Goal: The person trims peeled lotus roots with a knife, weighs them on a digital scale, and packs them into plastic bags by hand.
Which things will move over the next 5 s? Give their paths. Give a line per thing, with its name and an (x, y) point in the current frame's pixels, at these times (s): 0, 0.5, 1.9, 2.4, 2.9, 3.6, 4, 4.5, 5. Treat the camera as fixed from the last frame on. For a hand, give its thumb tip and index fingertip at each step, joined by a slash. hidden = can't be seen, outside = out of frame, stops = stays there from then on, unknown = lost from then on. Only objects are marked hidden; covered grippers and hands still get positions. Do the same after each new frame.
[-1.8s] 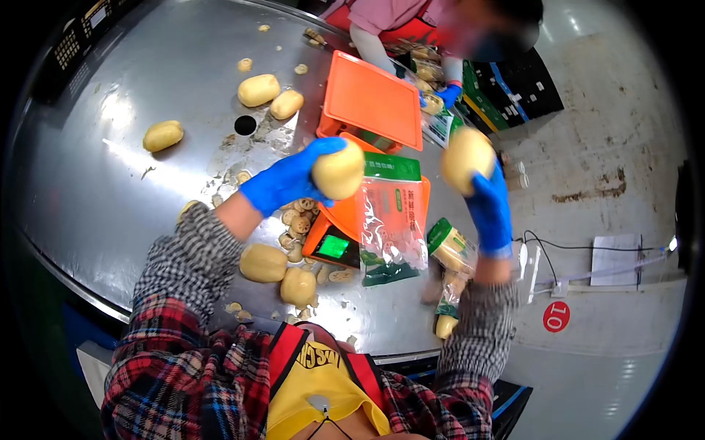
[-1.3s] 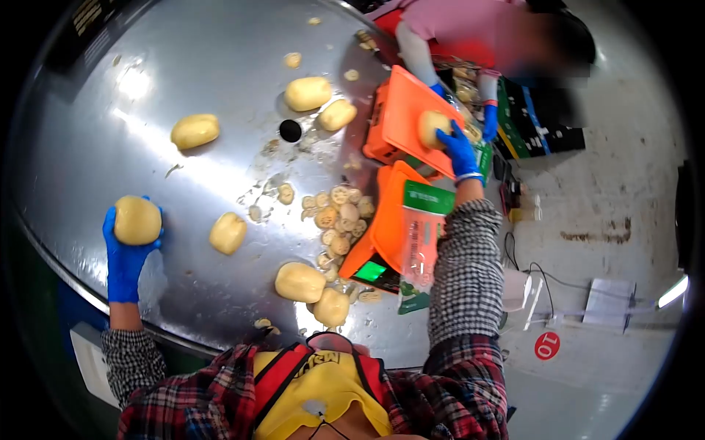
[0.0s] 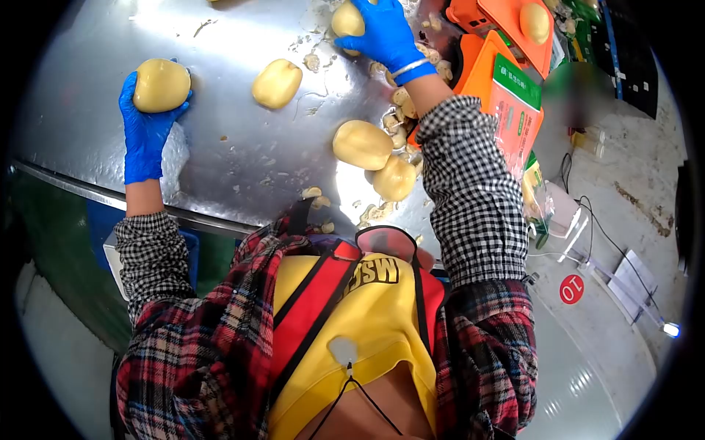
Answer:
large plump peeled yellow root: (161, 86) (159, 73) (174, 60) (464, 209) (438, 218) (452, 223) (489, 212) (497, 202) (506, 209)
long thick peeled yellow root: (349, 22) (363, 12) stops
oblong peeled yellow root: outside outside outside (399, 240) (424, 268) (424, 268) hidden hidden hidden
barrel-shaped peeled yellow root: (362, 144) (393, 76) outside stops
clear plastic bag with green ends: (513, 115) (513, 115) (513, 115) (513, 115) (513, 115) (513, 115) (507, 118) (522, 151) (527, 173)
left hand: (135, 75)/(167, 63) (132, 62)/(171, 48) (114, 50)/(223, 12) (459, 238)/(512, 201) (430, 240)/(464, 205) (427, 197)/(455, 178) (484, 175)/(488, 169) (517, 200)/(515, 201) (504, 221)/(516, 220)
right hand: (343, 24)/outside (379, 96)/(410, 44) (312, 13)/outside (360, 209)/(367, 195) (450, 237)/(441, 207) (460, 244)/(459, 212) (494, 235)/(492, 209) (502, 236)/(512, 201) (513, 232)/(520, 206)

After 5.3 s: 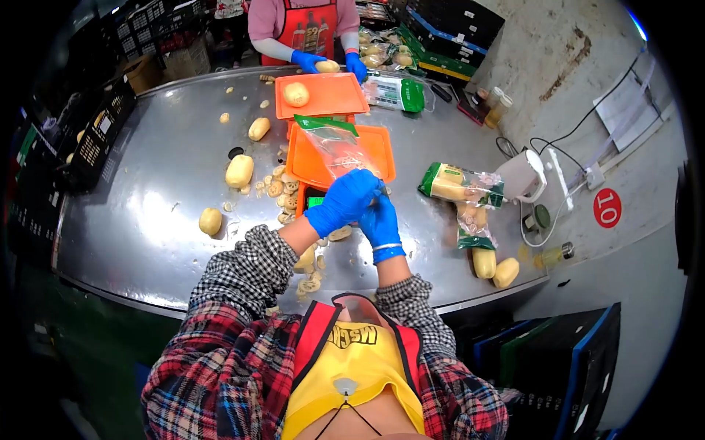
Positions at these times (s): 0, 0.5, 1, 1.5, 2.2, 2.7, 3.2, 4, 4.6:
large plump peeled yellow root: (370, 184) (356, 162) (352, 137) (345, 136) stops
oblong peeled yellow root: hidden hidden hidden (266, 263) (369, 223) (342, 158) (344, 146) hidden hidden
clear plastic bag with green ends: (339, 151) (346, 154) (346, 155) (344, 162) (350, 164) (340, 149) (343, 154) (341, 164) (349, 159)
left hand: (375, 199)/(380, 189) (355, 197)/(355, 191) (358, 205)/(359, 199) (268, 275)/(246, 236) (339, 199)/(338, 216) (345, 191)/(346, 206) (345, 194)/(347, 210) (248, 200)/(267, 224) (345, 177)/(361, 210)
right hand: (378, 187)/(371, 174) (354, 170)/(350, 170) (346, 172)/(345, 170) (349, 241)/(347, 233) (382, 215)/(369, 213) (360, 159)/(354, 157) (344, 162)/(345, 162) (399, 261)/(399, 253) (391, 304)/(393, 294)

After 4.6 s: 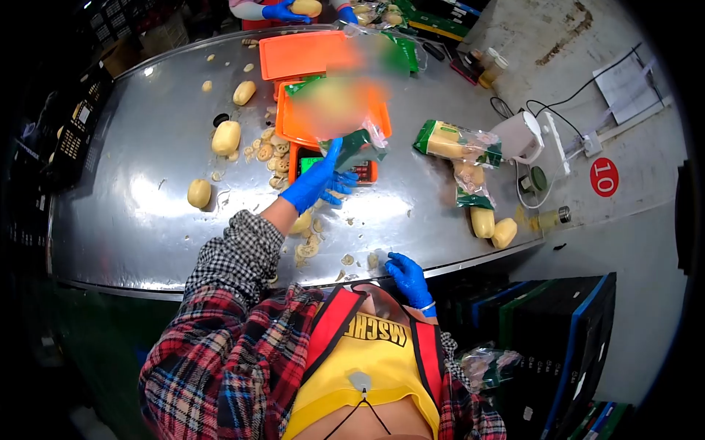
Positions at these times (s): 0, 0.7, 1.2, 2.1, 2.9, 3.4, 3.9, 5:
oblong peeled yellow root: hidden hidden (335, 96) (428, 210) (419, 214) (403, 209) (372, 218) (366, 241)
clear plastic bag with green ends: (339, 119) (339, 114) (347, 122) (351, 119) (351, 119) (351, 119) (351, 119) (356, 124)
left hand: (337, 138)/(354, 171) (339, 142)/(346, 178) (326, 81)/(329, 78) (413, 219)/(416, 183) (392, 201)/(394, 197) (389, 196)/(385, 187) (314, 153)/(324, 161) (301, 232)/(302, 192)
right hand: (389, 265)/(390, 255) (332, 143)/(336, 139) (334, 126)/(337, 116) (396, 225)/(433, 192) (392, 228)/(427, 190) (379, 222)/(413, 184) (362, 236)/(380, 199) (330, 103)/(338, 90)

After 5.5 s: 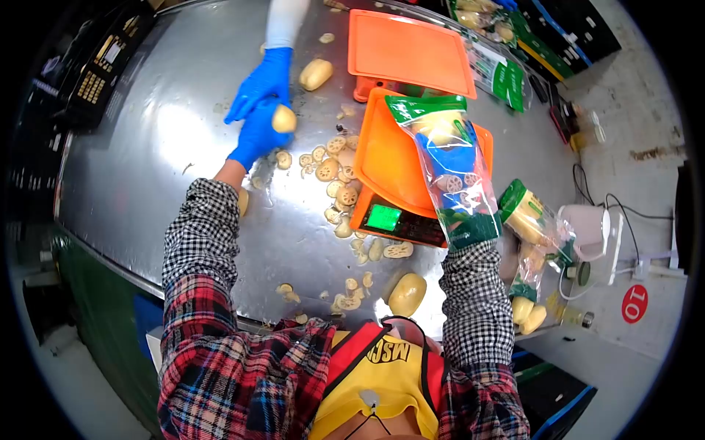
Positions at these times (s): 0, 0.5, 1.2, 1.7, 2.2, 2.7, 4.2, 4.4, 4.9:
large plump peeled yellow root: (443, 126) (429, 151) (449, 279) (444, 269) (444, 265) (435, 274) stops
oblong peeled yellow root: (407, 295) (407, 295) (407, 295) (407, 295) (407, 295) (407, 295) (460, 218) (453, 195) (437, 143)
short round peeled yellow root: (283, 119) (275, 102) (275, 102) (275, 102) (275, 102) (275, 102) hidden hidden hidden
clear plastic bag with green ends: (449, 170) (453, 191) (463, 191) (463, 191) (463, 191) (463, 191) (434, 153) (457, 139) (443, 169)
left hand: (290, 132)/(283, 104) (405, 129)/(401, 132) (411, 100)/(392, 92) (426, 280)/(449, 262) (420, 270)/(441, 257) (421, 213)/(440, 180) (466, 221)/(472, 214) (468, 218)/(471, 211) (450, 222)/(460, 207)
right hand: (448, 132)/(438, 118) (424, 167)/(439, 141) (431, 291)/(467, 266) (435, 274)/(453, 265) (439, 267)/(440, 267) (484, 282)/(491, 272) (477, 218)/(469, 201) (463, 197)/(457, 183) (437, 155)/(441, 139)

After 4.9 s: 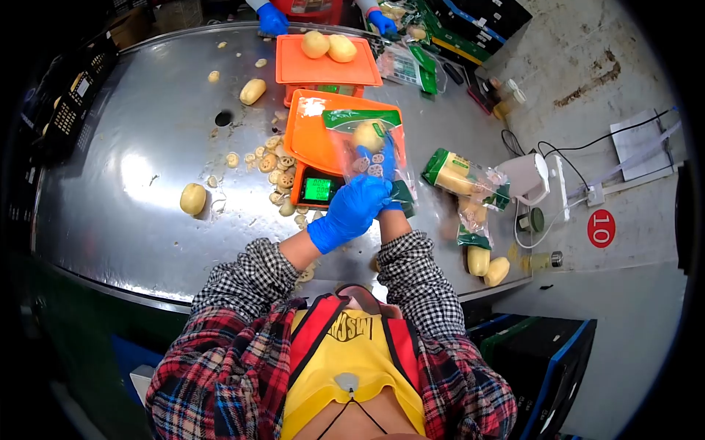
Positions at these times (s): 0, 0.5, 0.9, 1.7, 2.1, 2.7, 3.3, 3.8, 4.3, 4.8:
large plump peeled yellow root: (386, 257) (386, 257) (396, 252) (371, 161) (353, 137) (347, 140) (347, 140) (347, 140) (362, 121) (409, 317)
oblong peeled yellow root: (369, 136) (350, 112) (350, 112) (350, 112) (350, 112) (350, 112) (350, 112) (350, 112) (336, 94) hidden
clear plastic bag with green ends: (371, 157) (369, 157) (373, 164) (356, 131) (356, 133) (354, 139) (353, 141) (350, 131) (361, 125) (416, 302)
left hand: (383, 203)/(390, 188) (361, 210)/(356, 168) (369, 210)/(337, 165) (350, 179)/(349, 141) (365, 196)/(360, 149) (357, 201)/(338, 154) (343, 216)/(340, 217) (371, 200)/(368, 221) (364, 156)/(371, 176) (452, 263)/(460, 254)
right hand: (365, 145)/(368, 131) (371, 211)/(370, 198) (373, 265)/(404, 237) (358, 176)/(368, 155) (350, 146)/(371, 126) (386, 244)/(385, 238) (417, 241)/(416, 239) (348, 174)/(349, 159) (370, 224)/(374, 209) (455, 292)/(465, 273)

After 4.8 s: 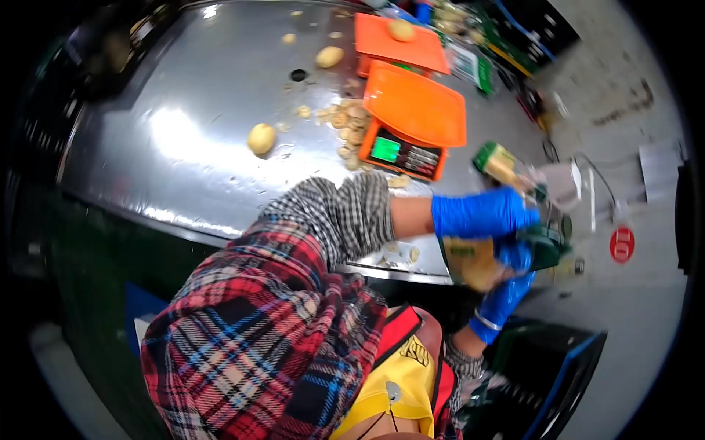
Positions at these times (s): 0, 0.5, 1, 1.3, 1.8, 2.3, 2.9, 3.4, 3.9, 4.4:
large plump peeled yellow root: (485, 269) (462, 252) (445, 239) (471, 232) (471, 232) hidden hidden hidden hidden hidden
clear plastic bag with green ends: (496, 253) (406, 196) (489, 235) (503, 229) (494, 237) (523, 386) outside outside outside outside
filled green and clear bag of long roots: (507, 172) (507, 172) (507, 172) (507, 172) (499, 156) (559, 202) outside outside outside hidden
filled green and clear bag of roots: (513, 210) (513, 210) (513, 210) (513, 210) (513, 210) (536, 354) outside outside outside hidden
left hand: (529, 220)/(531, 217) (445, 216)/(439, 214) (487, 212)/(490, 215) (518, 199)/(537, 160) (519, 177)/(517, 169) (584, 246)/(592, 223) outside outside outside outside
right hand: (517, 255)/(523, 241) (432, 210)/(440, 197) (475, 233)/(468, 229) (511, 231)/(502, 228) (506, 224)/(499, 221) (544, 381)/(535, 378) outside outside outside outside

